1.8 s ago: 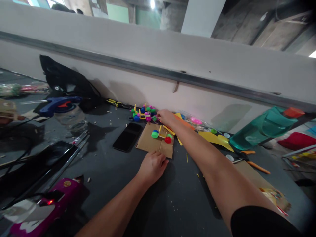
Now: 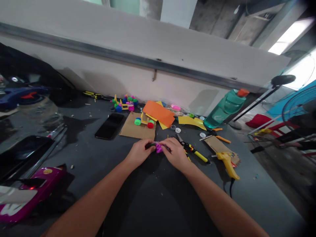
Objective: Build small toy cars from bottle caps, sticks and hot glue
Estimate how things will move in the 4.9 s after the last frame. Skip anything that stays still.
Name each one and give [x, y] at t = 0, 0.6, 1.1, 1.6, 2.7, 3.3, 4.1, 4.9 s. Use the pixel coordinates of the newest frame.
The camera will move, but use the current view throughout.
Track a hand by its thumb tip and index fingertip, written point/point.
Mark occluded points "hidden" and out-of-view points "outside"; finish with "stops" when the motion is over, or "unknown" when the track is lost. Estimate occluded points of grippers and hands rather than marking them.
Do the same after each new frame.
small lump of pink clay: hidden hidden hidden hidden hidden [166, 145] [174, 138] [160, 145]
right hand: [162, 146]/[158, 145] [161, 152]/[159, 147] [163, 150]/[160, 148] [162, 150]/[160, 148] [163, 150]/[162, 149] [164, 148]/[162, 145] [173, 139]/[172, 139] [161, 149]/[159, 139]

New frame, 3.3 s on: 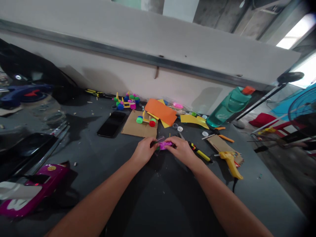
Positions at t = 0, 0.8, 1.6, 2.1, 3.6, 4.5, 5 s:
small lump of pink clay: [168, 144] [177, 137] [162, 144] [161, 146] [167, 146] [166, 148] [188, 140]
left hand: [158, 144]/[158, 142] [157, 142]/[158, 138] [161, 142]/[161, 139] [163, 142]/[164, 142] [165, 145]/[165, 148] [164, 145]/[163, 145] [154, 138]/[154, 136]
right hand: [166, 147]/[164, 143] [176, 137]/[174, 138] [164, 148]/[162, 138] [162, 151]/[162, 141] [165, 149]/[163, 144] [165, 150]/[162, 148] [183, 140]/[180, 144]

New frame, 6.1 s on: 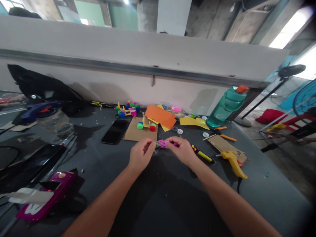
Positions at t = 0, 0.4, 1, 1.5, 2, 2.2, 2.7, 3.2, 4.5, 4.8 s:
small clear bag of pink and green clay: [160, 144] [161, 145] [161, 150] [162, 150] [162, 144] [162, 141] stops
small lump of pink clay: [175, 144] [178, 142] hidden hidden [165, 144] [162, 150] stops
left hand: [156, 146]/[157, 146] [153, 151]/[163, 143] [157, 151]/[165, 143] [155, 151]/[166, 143] [159, 146]/[163, 146] [162, 145]/[166, 151] [165, 149]/[166, 155] [163, 147]/[164, 152] [163, 148]/[165, 151] [162, 148]/[162, 150]
right hand: [166, 145]/[163, 144] [170, 145]/[169, 141] [165, 147]/[166, 148] [167, 146]/[165, 146] [166, 146]/[162, 139] [161, 152]/[155, 142] [161, 154]/[159, 147] [161, 154]/[158, 145] [163, 150]/[161, 147] [161, 154]/[159, 146]

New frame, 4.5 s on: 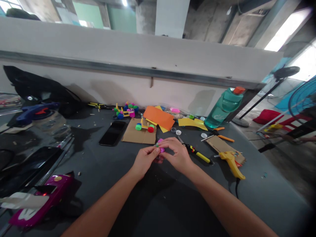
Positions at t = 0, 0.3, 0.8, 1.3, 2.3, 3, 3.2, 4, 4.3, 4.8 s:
small lump of pink clay: [161, 150] [161, 151] [161, 150] [162, 151] hidden [173, 147] [173, 145] [168, 144] [166, 144] [159, 160]
left hand: [161, 149]/[163, 152] [160, 149]/[160, 152] [161, 150]/[159, 149] [160, 150]/[158, 149] [156, 149]/[155, 148] [158, 148]/[156, 142] [161, 150]/[158, 138] [155, 149]/[156, 141] [156, 147]/[158, 143] [159, 157]/[160, 162]
right hand: [161, 151]/[159, 149] [159, 156]/[157, 147] [161, 152]/[158, 149] [162, 152]/[159, 151] [166, 148]/[166, 149] [166, 147]/[166, 148] [168, 145]/[168, 147] [166, 140]/[165, 143] [164, 145]/[163, 142] [159, 163]/[154, 149]

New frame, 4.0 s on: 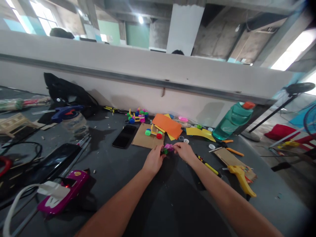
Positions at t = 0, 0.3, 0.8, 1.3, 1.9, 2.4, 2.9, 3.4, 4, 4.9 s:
small lump of pink clay: [178, 152] [176, 151] [170, 166] [171, 171] [171, 168] [173, 168] [173, 170] hidden hidden [158, 164]
left hand: [164, 156]/[165, 147] [167, 154]/[169, 149] [170, 163]/[170, 168] [171, 167]/[170, 172] [170, 165]/[173, 171] [173, 166]/[174, 172] [173, 167]/[174, 172] [152, 154]/[166, 153] [149, 153]/[165, 149] [148, 150]/[163, 148]
right hand: [175, 147]/[174, 150] [175, 152]/[173, 149] [170, 168]/[166, 155] [168, 173]/[167, 166] [171, 169]/[170, 166] [171, 170]/[170, 167] [170, 171]/[170, 168] [148, 197]/[152, 167] [145, 218]/[151, 170] [149, 202]/[157, 163]

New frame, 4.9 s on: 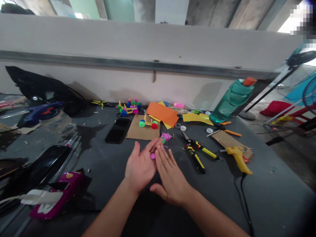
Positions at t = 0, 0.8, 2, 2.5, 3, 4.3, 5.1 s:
small lump of pink clay: [153, 156] hidden hidden hidden hidden [146, 142] [147, 144]
left hand: [141, 142]/[158, 138] [136, 144]/[149, 135] unknown
right hand: [146, 196]/[152, 155] [127, 190]/[128, 151] unknown

